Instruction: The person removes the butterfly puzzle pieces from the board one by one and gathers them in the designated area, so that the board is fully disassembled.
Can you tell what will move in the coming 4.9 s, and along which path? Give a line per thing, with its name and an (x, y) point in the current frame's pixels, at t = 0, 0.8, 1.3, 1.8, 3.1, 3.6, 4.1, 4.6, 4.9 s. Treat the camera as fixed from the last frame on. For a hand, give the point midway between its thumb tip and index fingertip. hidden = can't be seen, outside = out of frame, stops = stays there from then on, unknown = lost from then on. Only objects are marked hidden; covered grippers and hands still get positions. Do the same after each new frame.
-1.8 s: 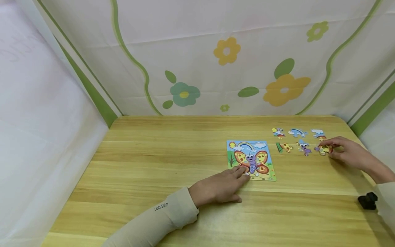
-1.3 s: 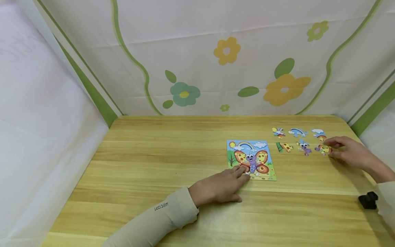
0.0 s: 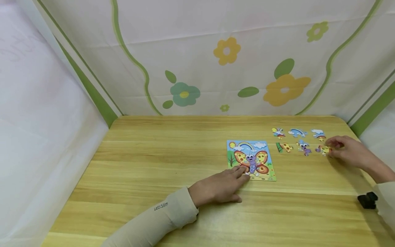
right hand: (330, 148) (294, 144) (261, 153) (243, 162) (243, 169) stops

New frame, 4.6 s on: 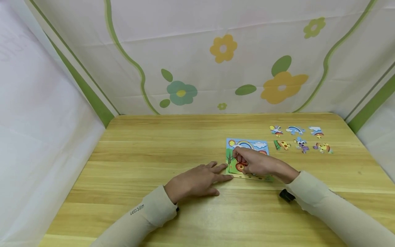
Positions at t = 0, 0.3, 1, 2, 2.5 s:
green grass corner puzzle piece: (236, 166) (236, 166) (236, 167) (238, 165) (254, 157)
right hand: (239, 167) (238, 167) (238, 171) (239, 168) (254, 159)

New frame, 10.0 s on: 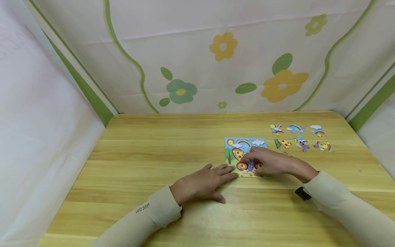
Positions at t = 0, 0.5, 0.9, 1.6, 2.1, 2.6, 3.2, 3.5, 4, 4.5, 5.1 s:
purple butterfly body puzzle piece: (250, 166) (250, 165) (250, 165) (250, 165) (250, 165) (261, 160) (299, 158) (307, 160) (309, 162) stops
right hand: (248, 169) (250, 168) (250, 167) (250, 167) (250, 167) (263, 159) (301, 156) (311, 159) (314, 161) (317, 160) (318, 161)

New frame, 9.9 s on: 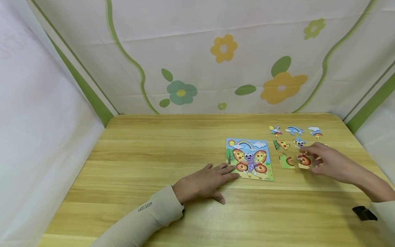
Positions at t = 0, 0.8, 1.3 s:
red lower wing corner puzzle piece: (305, 161) (332, 163) hidden
right hand: (306, 161) (334, 163) unknown

